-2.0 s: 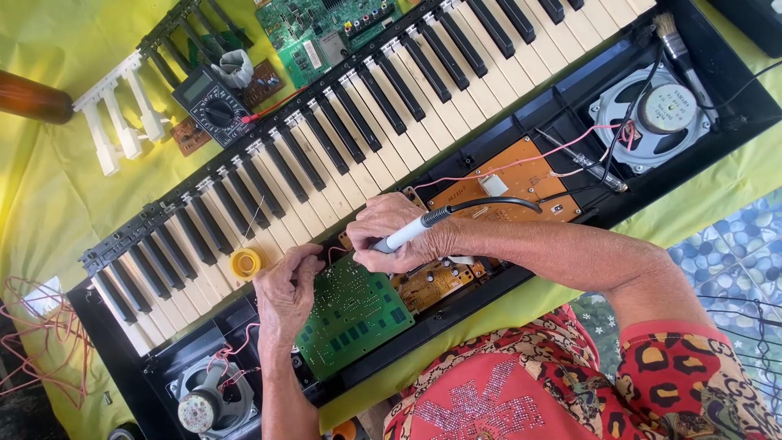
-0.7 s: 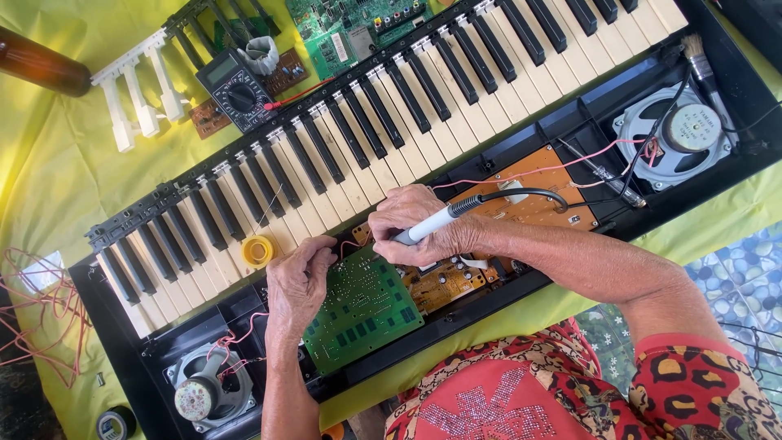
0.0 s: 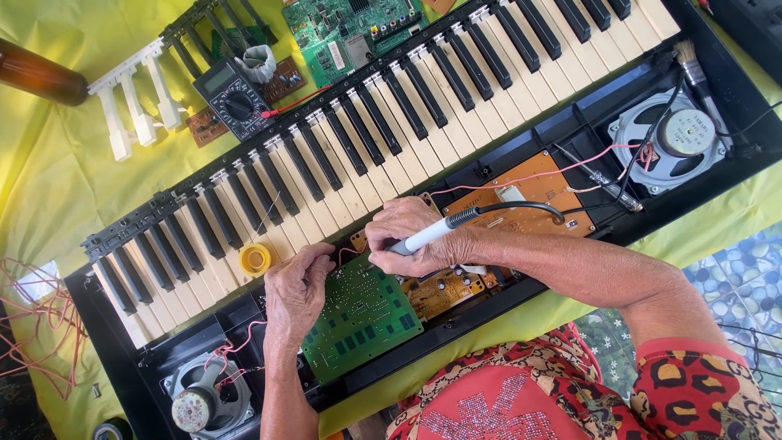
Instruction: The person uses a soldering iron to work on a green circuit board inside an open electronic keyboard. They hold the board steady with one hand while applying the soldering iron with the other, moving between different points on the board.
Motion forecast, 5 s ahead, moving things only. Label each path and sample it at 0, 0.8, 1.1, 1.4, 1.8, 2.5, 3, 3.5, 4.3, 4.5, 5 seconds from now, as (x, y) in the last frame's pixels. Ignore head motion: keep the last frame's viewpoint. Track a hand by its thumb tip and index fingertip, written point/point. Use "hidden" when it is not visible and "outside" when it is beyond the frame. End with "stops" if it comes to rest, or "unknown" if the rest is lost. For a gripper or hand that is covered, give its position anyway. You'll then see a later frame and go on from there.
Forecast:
white and grey soldering iron: (423, 237) (423, 239) (423, 237) (421, 242) (418, 241) (415, 243) (423, 241) (426, 250) (422, 260) (426, 251) (422, 252)
right hand: (371, 254)/(387, 258) (373, 256)/(389, 260) (373, 256)/(389, 258) (371, 258)/(388, 258) (373, 257)/(392, 256) (372, 257)/(392, 255) (373, 255)/(394, 254) (370, 265)/(378, 266) (360, 271)/(360, 272) (363, 265)/(367, 267) (357, 264)/(365, 267)

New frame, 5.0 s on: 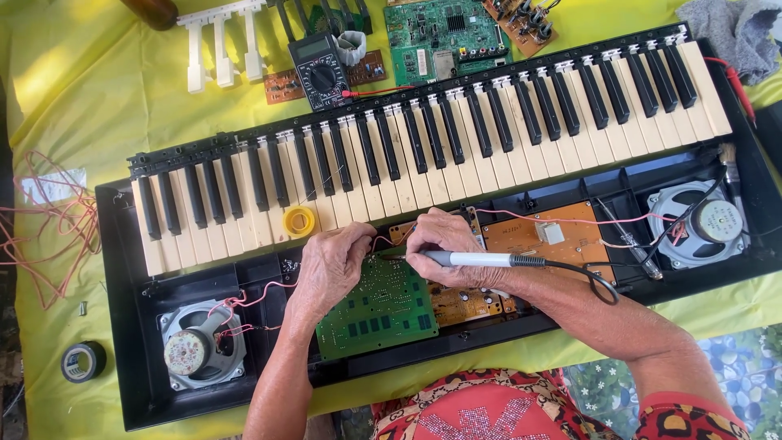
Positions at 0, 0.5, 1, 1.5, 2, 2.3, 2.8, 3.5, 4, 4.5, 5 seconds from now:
white and grey soldering iron: (470, 259) (464, 264) (462, 267) (463, 271) (472, 264) (474, 262) (478, 261) (480, 267) (485, 281) (515, 276) (490, 302)
right hand: (406, 254)/(411, 259) (400, 258)/(402, 258) (399, 264)/(400, 263) (398, 268)/(400, 268) (405, 258)/(412, 263) (407, 257)/(415, 263) (410, 255)/(419, 264) (410, 255)/(419, 266) (418, 291)/(416, 268) (453, 279)/(453, 258) (439, 291)/(438, 273)

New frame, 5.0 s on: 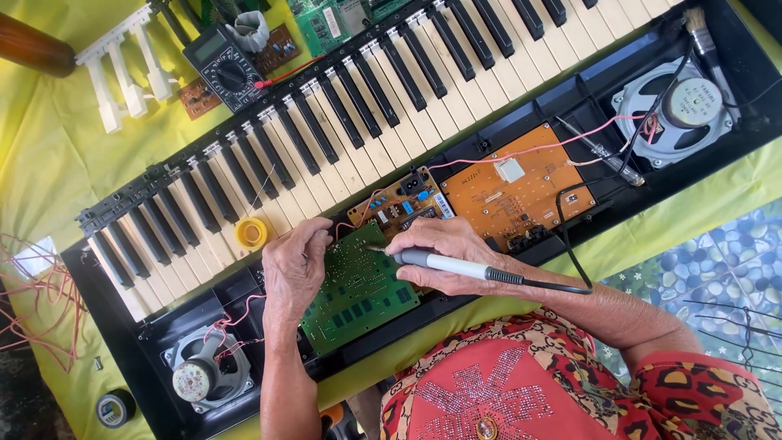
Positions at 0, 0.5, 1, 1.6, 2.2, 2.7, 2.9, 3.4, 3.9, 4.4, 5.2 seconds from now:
white and grey soldering iron: (448, 265) (453, 264) (454, 270) (459, 268) (456, 274) (451, 277) (453, 273) (459, 276) (453, 279) (454, 284) (449, 286)
right hand: (395, 269)/(389, 250) (400, 256)/(394, 245) (399, 263)/(395, 252) (405, 258)/(401, 251) (401, 262)/(396, 255) (400, 265)/(395, 255) (402, 263)/(397, 253) (406, 265)/(400, 255) (401, 268)/(397, 260) (402, 274)/(398, 265) (398, 276)/(394, 268)

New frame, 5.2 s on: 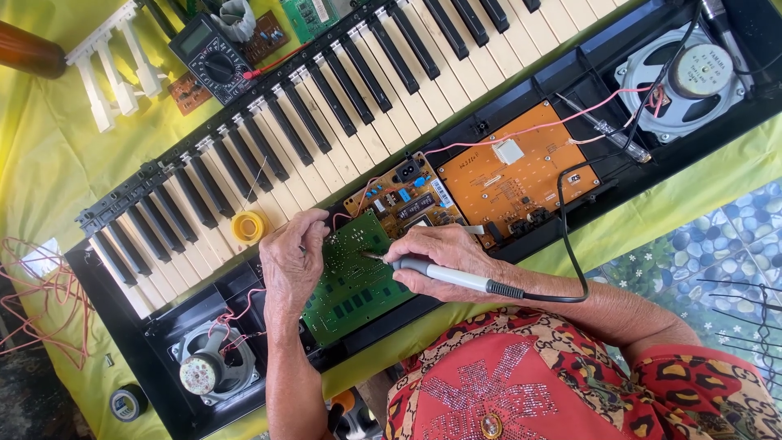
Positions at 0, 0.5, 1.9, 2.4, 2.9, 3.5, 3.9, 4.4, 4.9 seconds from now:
white and grey soldering iron: (447, 275) (450, 274) (460, 271) (464, 270) (470, 268) (467, 277) stops
right hand: (395, 266)/(390, 258) (396, 266)/(392, 258) (405, 263)/(401, 255) (410, 259)/(403, 251) (413, 257)/(409, 246) (411, 268)/(405, 258) stops

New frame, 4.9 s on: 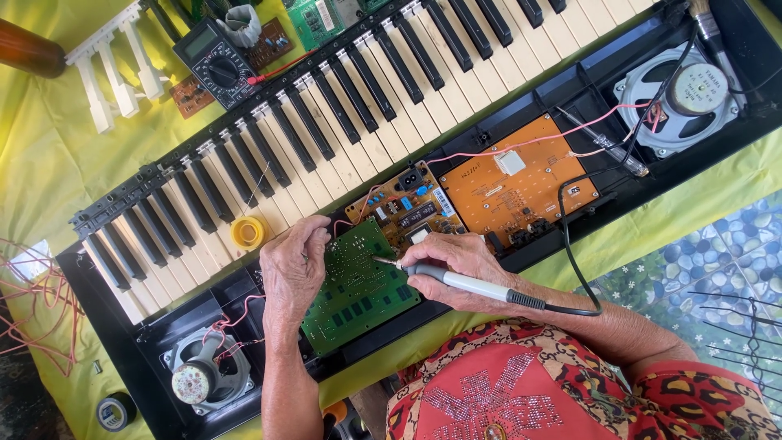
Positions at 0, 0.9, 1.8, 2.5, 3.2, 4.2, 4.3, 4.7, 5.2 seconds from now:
white and grey soldering iron: (466, 284) (453, 289) (465, 290) (471, 292) (462, 302) (466, 291) (467, 292) (461, 298) (455, 295)
right hand: (410, 274)/(405, 263) (399, 281)/(393, 270) (410, 280)/(404, 270) (412, 288)/(406, 277) (409, 306)/(396, 285) (421, 298)/(399, 270) (422, 303)/(399, 270) (423, 306)/(392, 283) (426, 299)/(394, 278)

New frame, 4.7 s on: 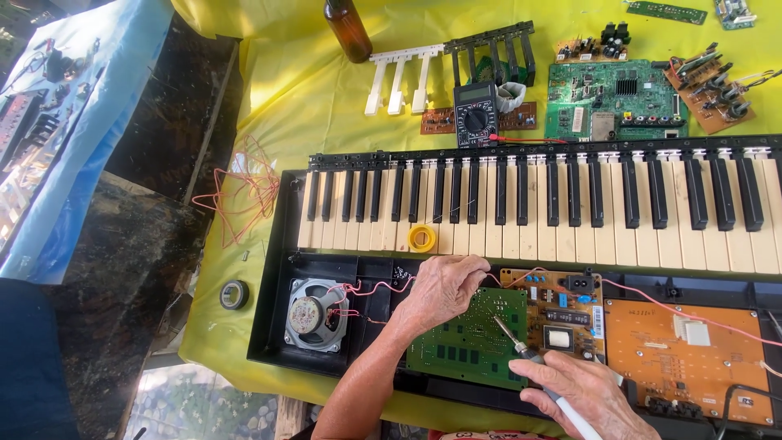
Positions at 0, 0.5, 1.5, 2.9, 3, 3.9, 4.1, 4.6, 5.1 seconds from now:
white and grey soldering iron: (573, 414) (559, 407) (632, 372) (570, 299) (571, 298) (586, 369) (587, 359) (588, 341) (584, 329)
right hand: (524, 394)/(515, 355) (523, 390)/(510, 352) (550, 343)/(538, 329) (512, 306)/(512, 293) (510, 306)/(512, 290) (509, 344)/(523, 335) (513, 342)/(521, 331) (527, 333)/(506, 307) (524, 329)/(517, 314)

